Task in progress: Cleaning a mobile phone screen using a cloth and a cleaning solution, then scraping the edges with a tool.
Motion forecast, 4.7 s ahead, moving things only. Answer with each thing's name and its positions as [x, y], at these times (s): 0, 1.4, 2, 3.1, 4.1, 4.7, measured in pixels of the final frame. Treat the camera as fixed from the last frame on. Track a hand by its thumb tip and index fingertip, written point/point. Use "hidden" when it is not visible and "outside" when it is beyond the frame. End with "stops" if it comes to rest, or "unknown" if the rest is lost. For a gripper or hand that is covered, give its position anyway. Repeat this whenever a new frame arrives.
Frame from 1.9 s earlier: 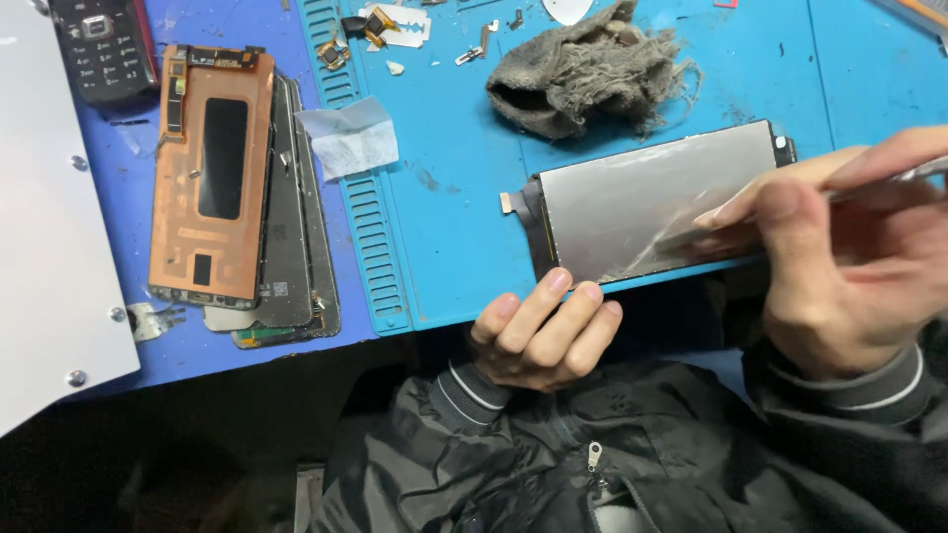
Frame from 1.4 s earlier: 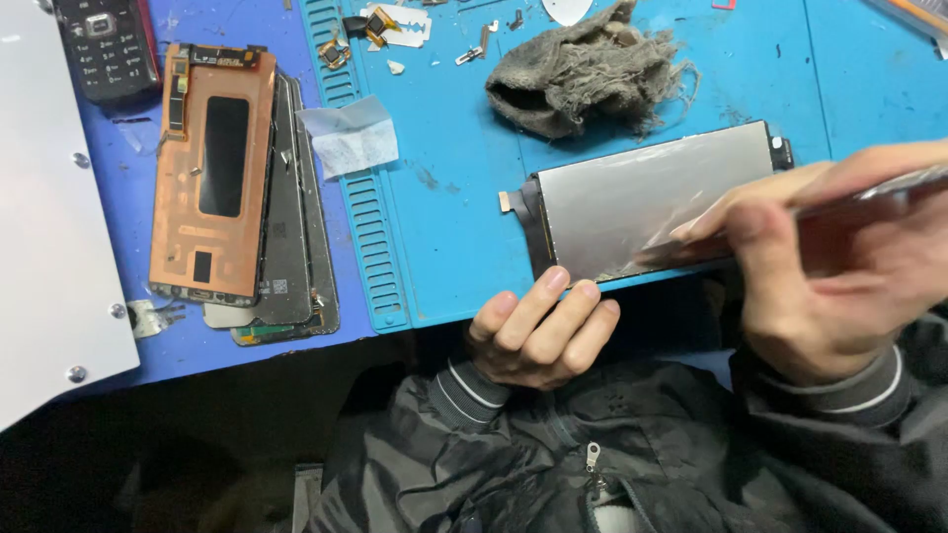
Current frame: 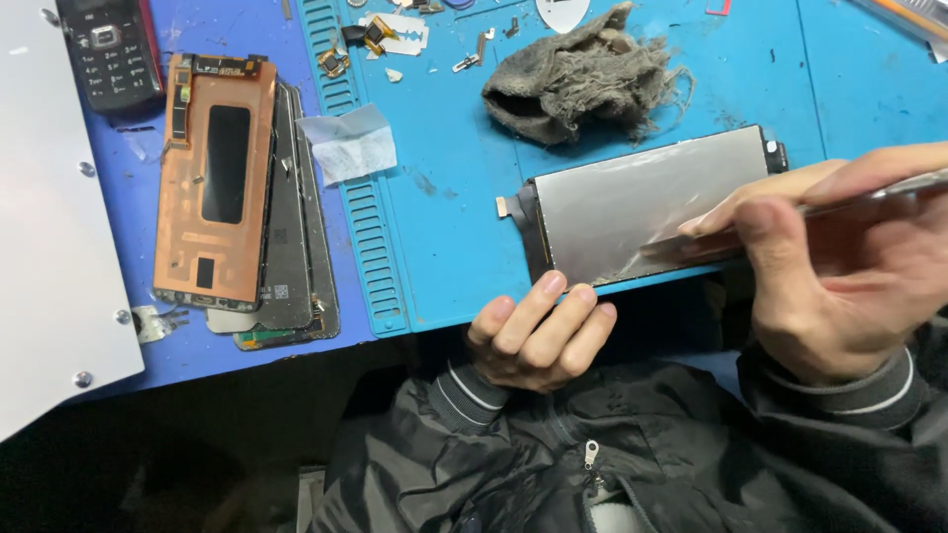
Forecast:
thin metal scraping tool: [818, 209] [837, 199] [802, 217] [805, 225] [763, 239] [779, 227]
right hand: [759, 179]/[810, 191] [767, 170]/[801, 190] [736, 179]/[752, 220] [734, 191]/[751, 232] [685, 210]/[734, 232] [698, 204]/[733, 250]

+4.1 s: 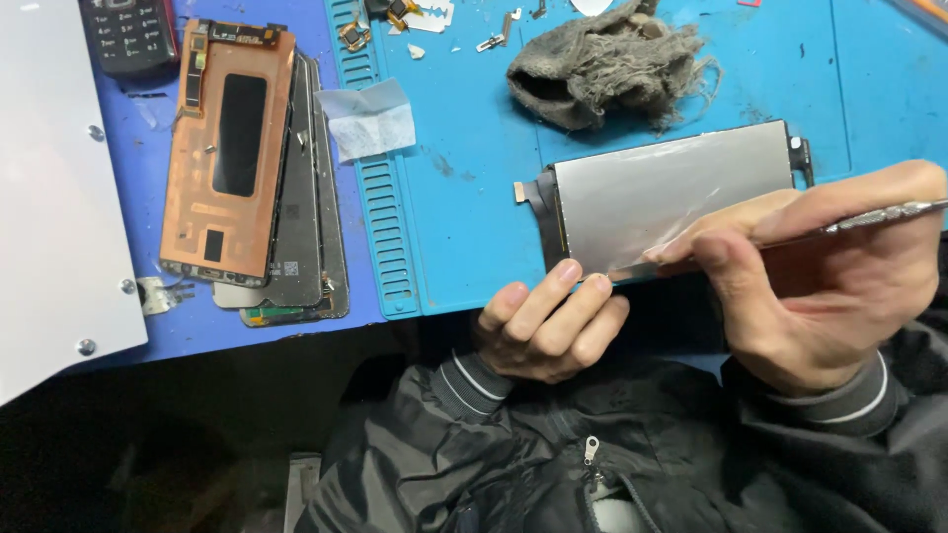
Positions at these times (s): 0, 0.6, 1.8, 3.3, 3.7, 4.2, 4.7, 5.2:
thin metal scraping tool: [795, 237] [813, 226] [800, 227] [801, 225] [793, 227] [854, 194] [833, 217] [828, 240]
right hand: [715, 204]/[764, 229] [729, 199]/[761, 248] [721, 193]/[730, 229] [711, 201]/[769, 213] [726, 200]/[770, 226] [770, 177]/[780, 225] [763, 182]/[768, 227] [774, 196]/[757, 232]

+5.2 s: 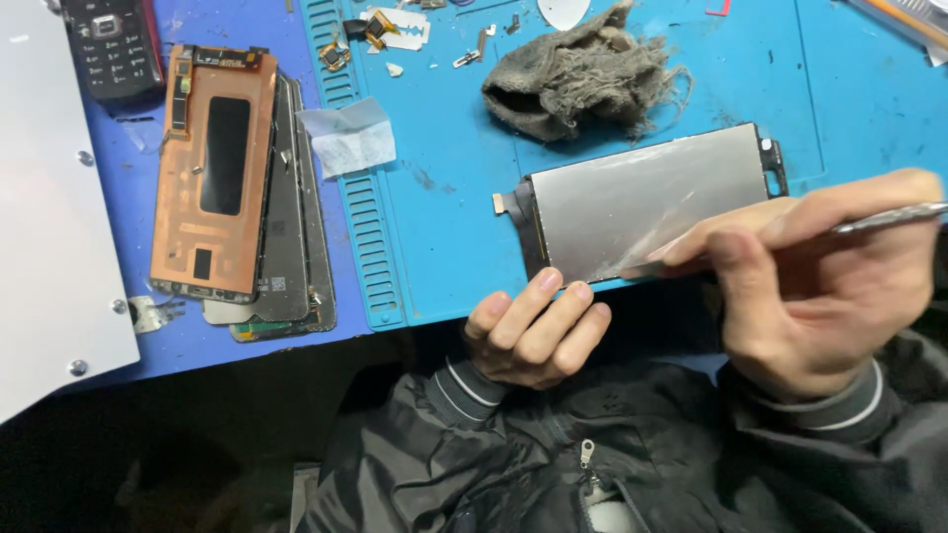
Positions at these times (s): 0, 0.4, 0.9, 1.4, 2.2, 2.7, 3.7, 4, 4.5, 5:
thin metal scraping tool: [800, 237] [836, 232] [854, 238] outside [936, 205] outside [924, 218] [877, 235] [852, 243] [892, 242]
right hand: [746, 195]/[733, 231] [757, 195]/[734, 243] [776, 200]/[738, 242] [937, 184]/[911, 191] [826, 186]/[894, 200] [841, 179]/[908, 195] [839, 185]/[891, 207] [799, 197]/[867, 216] [771, 203]/[835, 227] [816, 207]/[873, 224]

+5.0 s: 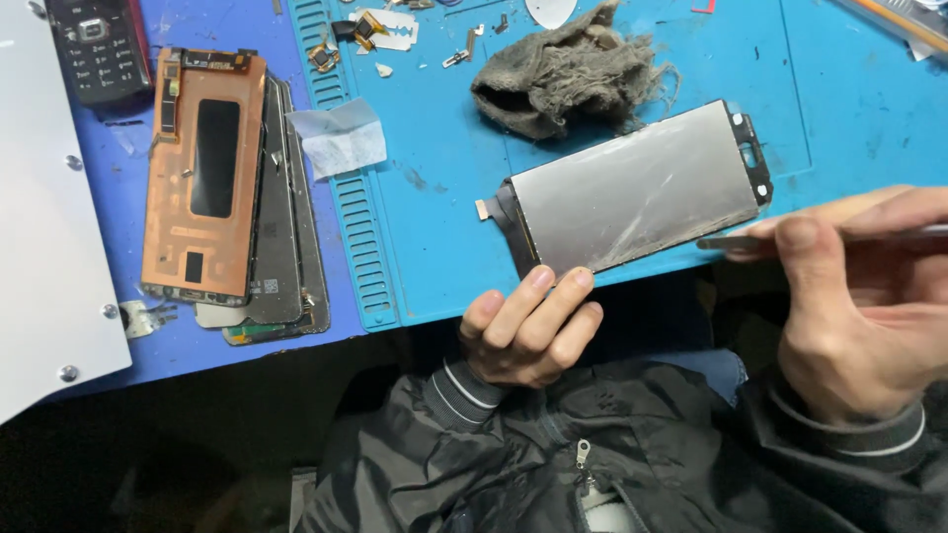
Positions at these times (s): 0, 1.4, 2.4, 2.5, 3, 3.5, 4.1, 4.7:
thin metal scraping tool: [871, 235] [791, 246] [823, 223] [809, 232] [809, 228] [795, 233] [765, 238] [782, 222]
right hand: [797, 202]/[852, 219] [698, 209]/[756, 232] [740, 191]/[770, 220] [718, 201]/[739, 237] [710, 197]/[764, 218] [694, 203]/[754, 221] [665, 221]/[731, 227] [684, 193]/[725, 222]

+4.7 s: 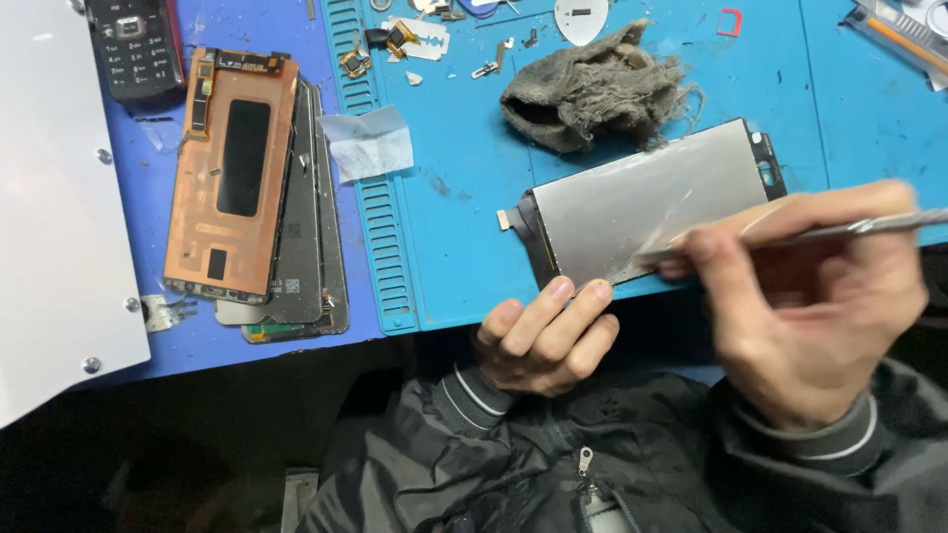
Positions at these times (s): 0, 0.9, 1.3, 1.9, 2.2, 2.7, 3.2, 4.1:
silver-grey phone screen panel: [650, 203] [703, 199] [685, 219] [684, 208] [717, 225] [751, 247] [652, 255] [595, 239]
thin metal scraping tool: [810, 234] [816, 230] outside outside [945, 268] outside [862, 221] [791, 220]
left hand: [603, 319]/[613, 315] [596, 321]/[608, 304] [580, 313]/[584, 303] [580, 304]/[579, 300] [578, 315]/[584, 302] [583, 322]/[590, 307] [590, 320]/[602, 314] [592, 324]/[599, 320]
right hand: [710, 203]/[751, 233] [696, 208]/[753, 217] [742, 140]/[789, 127] [853, 185]/[854, 142] [849, 228]/[855, 192] [893, 231]/[829, 230] [754, 183]/[770, 190] [704, 200]/[765, 219]

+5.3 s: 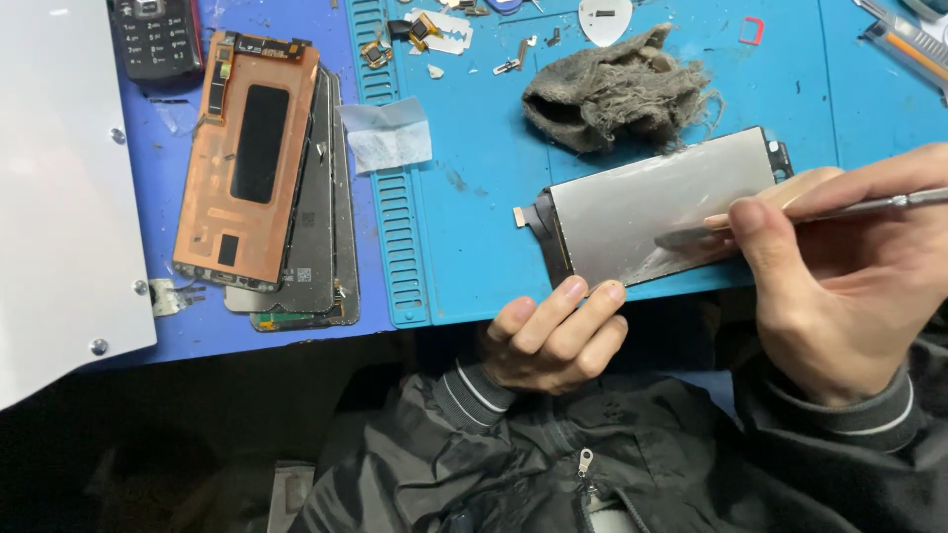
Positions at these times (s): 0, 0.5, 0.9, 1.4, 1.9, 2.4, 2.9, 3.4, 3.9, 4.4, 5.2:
silver-grey phone screen panel: [662, 209] [667, 207] [663, 215] [657, 164] [657, 164] [657, 164] [657, 164] [657, 164] [657, 164] [657, 164] [648, 168]
thin metal scraping tool: [829, 213] [782, 249] [848, 186] [908, 129] stops
frayed grey cloth: [615, 96] [615, 96] [615, 96] [615, 96] [829, 5] [674, 297] [652, 285] [665, 311] [739, 364] [789, 291] [687, 213]
left hand: [611, 321]/[620, 318] [616, 325]/[622, 316] [612, 327]/[620, 334] [576, 322]/[586, 313] [691, 387]/[673, 363] [726, 331]/[664, 292] [679, 329]/[643, 259] [678, 349]/[669, 243] [710, 338]/[652, 324] [730, 375]/[738, 335] [634, 268]/[578, 241]
right hand: [747, 181]/[797, 216] [688, 226]/[757, 229] outside [776, 113]/outside [869, 35]/outside [794, 286]/[685, 238] [747, 275]/[704, 291] [693, 316]/[664, 307] [831, 395]/[734, 345] [749, 287]/[754, 276] [730, 236]/[706, 196]

